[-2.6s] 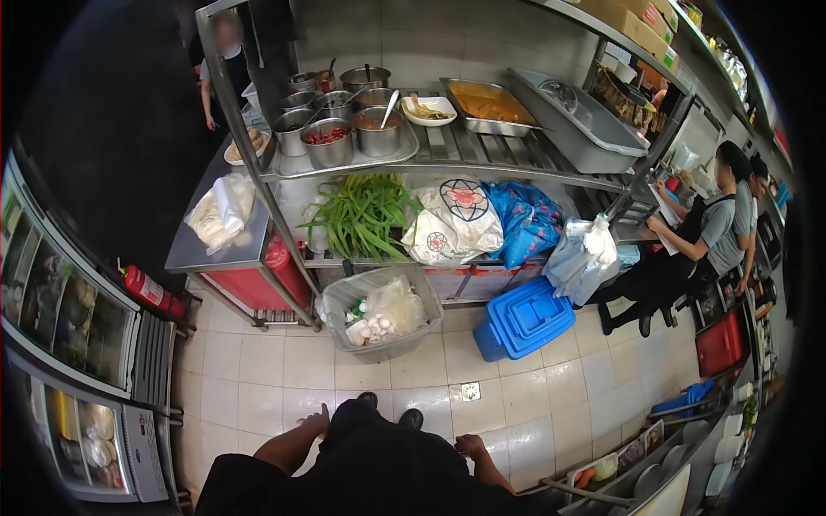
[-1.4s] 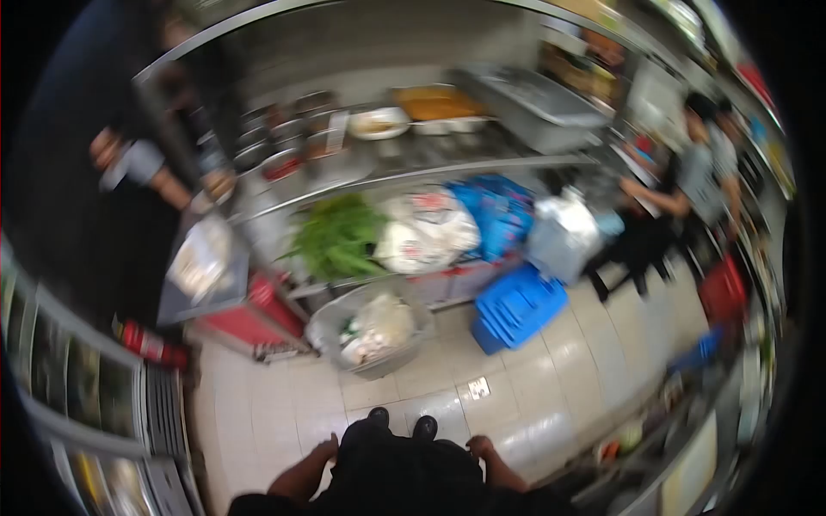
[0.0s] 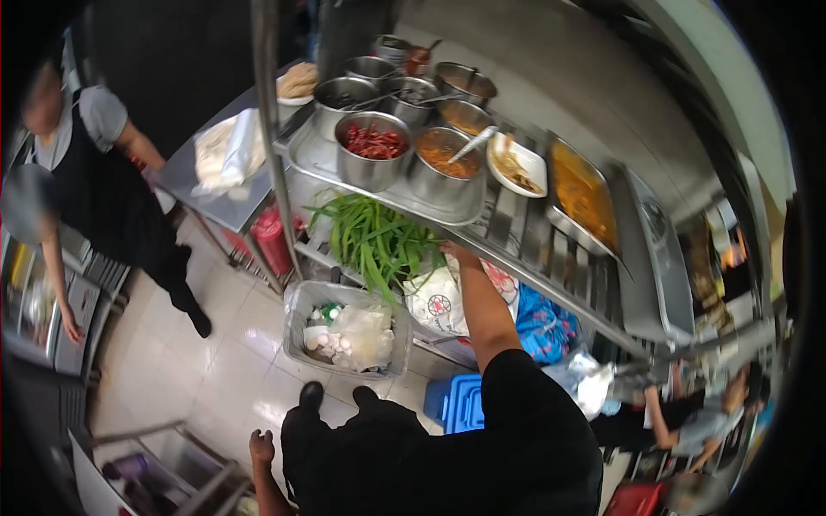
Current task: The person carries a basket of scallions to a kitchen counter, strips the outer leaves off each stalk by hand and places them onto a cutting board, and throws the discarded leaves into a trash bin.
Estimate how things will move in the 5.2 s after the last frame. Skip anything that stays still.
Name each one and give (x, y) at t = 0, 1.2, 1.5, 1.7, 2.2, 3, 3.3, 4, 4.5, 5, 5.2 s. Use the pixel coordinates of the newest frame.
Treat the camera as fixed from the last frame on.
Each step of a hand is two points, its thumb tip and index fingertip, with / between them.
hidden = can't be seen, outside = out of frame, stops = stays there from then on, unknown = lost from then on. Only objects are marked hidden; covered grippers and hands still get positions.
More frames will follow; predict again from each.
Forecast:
white plastic basket of scallions: (377, 239) (384, 295) (376, 341) (344, 359) (294, 402) outside outside outside outside outside outside
left hand: (271, 432)/(261, 431) (361, 486)/(355, 478) (374, 505)/(365, 499) (386, 506)/(376, 502) (418, 486)/(395, 488) (444, 476)/(441, 491) (460, 488)/(464, 498) (532, 509)/(537, 501) outside outside outside
right hand: (446, 232)/(444, 227) (451, 297)/(447, 293) (439, 352)/(428, 338) (410, 359)/(396, 349) (343, 370)/(335, 368) (324, 507)/(316, 514) outside outside outside outside outside

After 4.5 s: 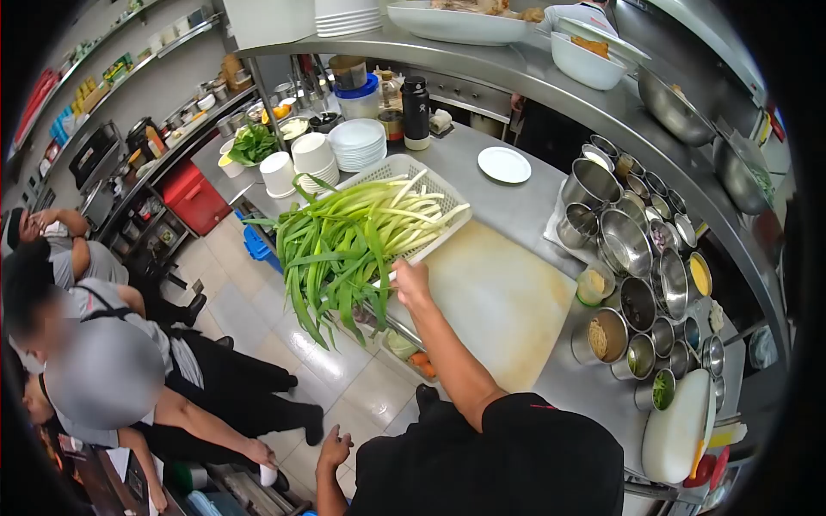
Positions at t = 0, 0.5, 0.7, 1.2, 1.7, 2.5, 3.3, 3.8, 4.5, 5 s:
white plastic basket of scallions: (364, 235) (376, 220) stops
left hand: (349, 437)/(336, 427) (370, 411)/(364, 401) (390, 403)/(390, 392) (474, 389)/(484, 382) (558, 447)/(565, 424) (624, 468)/(639, 442) (609, 457)/(628, 425) unknown
right hand: (394, 264)/(392, 260) (410, 268)/(409, 279) (452, 311)/(452, 316) (568, 390)/(575, 361) (650, 443)/(652, 425) (685, 455)/(686, 438) (671, 445)/(655, 445) unknown

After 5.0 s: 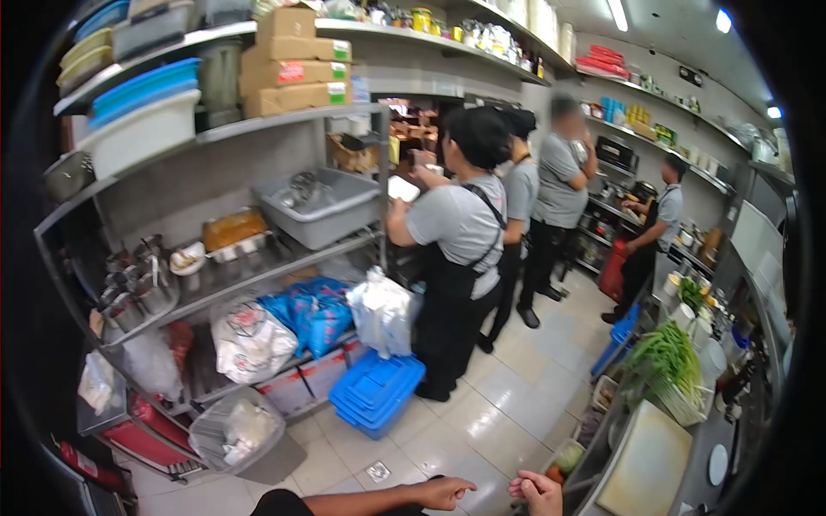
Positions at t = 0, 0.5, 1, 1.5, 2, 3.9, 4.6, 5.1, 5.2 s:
left hand: (453, 502)/(477, 489) (400, 447)/(404, 439) (306, 253)/(295, 227) (274, 105)/(259, 91) (271, 100)/(247, 94) (408, 294)/(409, 275) (633, 316)/(632, 315) (699, 362)/(703, 359) (693, 370)/(697, 365)
right hand: (525, 483)/(521, 473) (411, 419)/(405, 417) (388, 231)/(372, 246) (358, 92)/(364, 96) (363, 91)/(362, 94) (496, 378)/(499, 393) (660, 421)/(660, 425) (660, 426)/(656, 432) (660, 427)/(656, 433)

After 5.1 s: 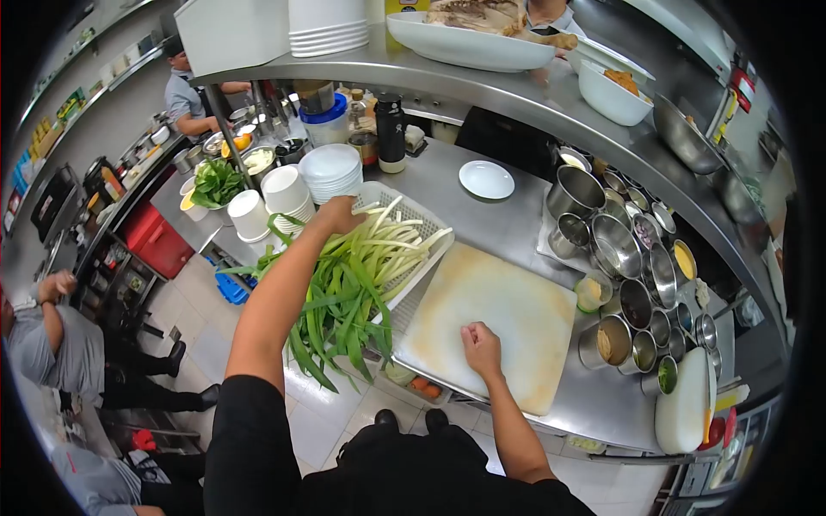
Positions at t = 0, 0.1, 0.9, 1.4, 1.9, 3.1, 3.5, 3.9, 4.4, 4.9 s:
small bunch of scallion stalks: hidden hidden (327, 211) (281, 202) (219, 210) (102, 229) (119, 291) (121, 322) (128, 316) (122, 288)
left hand: (363, 222)/(354, 206) (365, 231)/(352, 214) (351, 212)/(346, 212) (300, 166)/(295, 168) (213, 164)/(211, 161) (91, 161)/(96, 163) (98, 217)/(104, 195) (87, 254)/(93, 230) (92, 253)/(102, 244) (88, 218)/(98, 210)
right hand: (465, 329)/(470, 334) (465, 329)/(470, 333) (466, 327)/(469, 329) (466, 328)/(468, 331) (464, 332)/(466, 333) (400, 282)/(394, 272) (315, 288)/(304, 270) (280, 338)/(268, 329) (289, 310)/(287, 320) (298, 324)/(283, 326)

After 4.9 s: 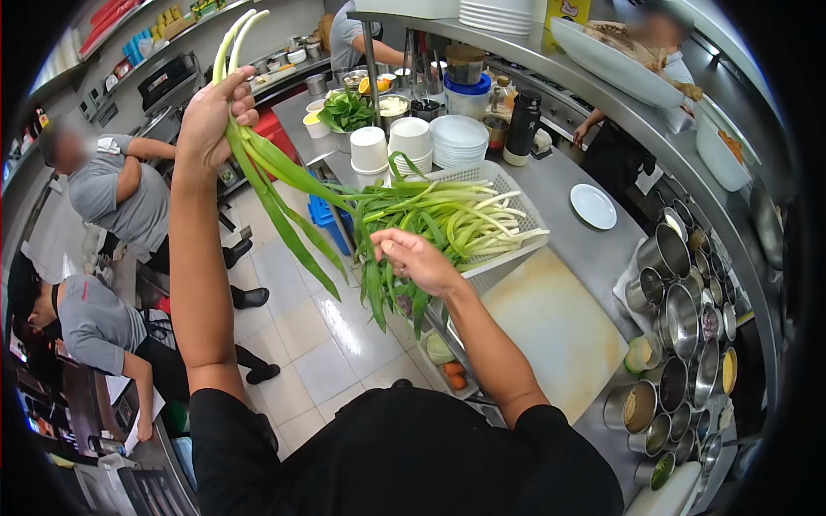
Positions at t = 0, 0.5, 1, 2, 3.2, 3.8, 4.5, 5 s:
small bunch of scallion stalks: (245, 142) (221, 154) (251, 163) (320, 184) (327, 132) (297, 138) (342, 174) (369, 197)
torn green scallion leaves: hidden hidden hidden hidden hidden hidden (457, 324) (487, 330)
left hand: (241, 72)/(252, 71) (208, 86)/(215, 84) (241, 97)/(244, 99) (324, 126)/(339, 117) (319, 58)/(328, 59) (278, 69)/(283, 71) (302, 116)/(313, 115) (315, 126)/(326, 128)
right hand: (390, 243)/(375, 240) (392, 265)/(382, 265) (434, 247)/(426, 255) (378, 269)/(374, 248) (416, 266)/(404, 261) (406, 295)/(399, 303) (478, 281)/(468, 290) (500, 286)/(488, 289)

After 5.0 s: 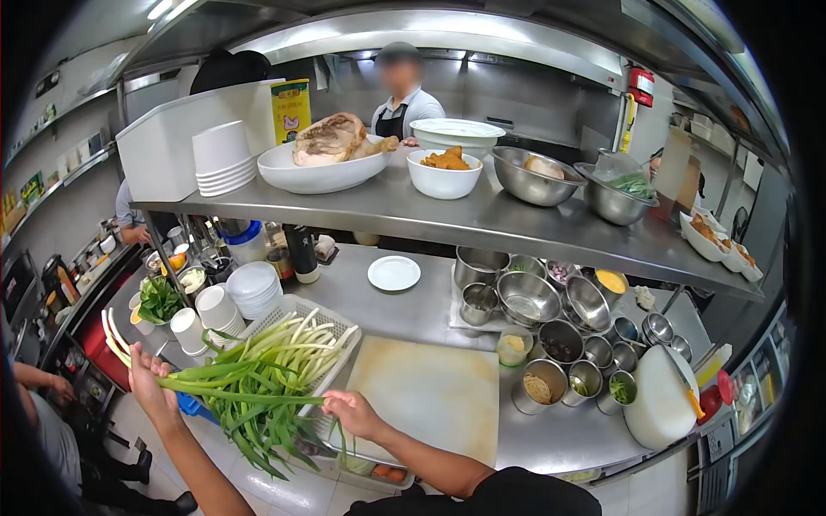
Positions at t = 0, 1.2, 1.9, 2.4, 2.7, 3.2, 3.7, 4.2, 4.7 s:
small bunch of scallion stalks: (194, 386) (348, 360) (410, 366) (445, 377) (423, 376) (412, 382) (412, 389) (432, 363) (448, 375)
torn green scallion leaves: (342, 436) (390, 398) (466, 395) (480, 403) (478, 411) (469, 412) (477, 408) (539, 412) (547, 428)
left hand: (131, 344)/(139, 342) (373, 366)/(364, 350) (441, 376)/(435, 359) (466, 391)/(468, 371) (445, 390)/(444, 379) (438, 389)/(430, 379) (436, 395)/(430, 386) (447, 318)/(448, 328) (443, 345)/(430, 354)
right hand: (327, 400)/(321, 407) (379, 363)/(378, 369) (457, 364)/(453, 368) (478, 364)/(468, 365) (464, 381)/(461, 376) (455, 388)/(452, 385) (492, 370)/(489, 372) (562, 378)/(555, 379) (581, 394)/(571, 400)

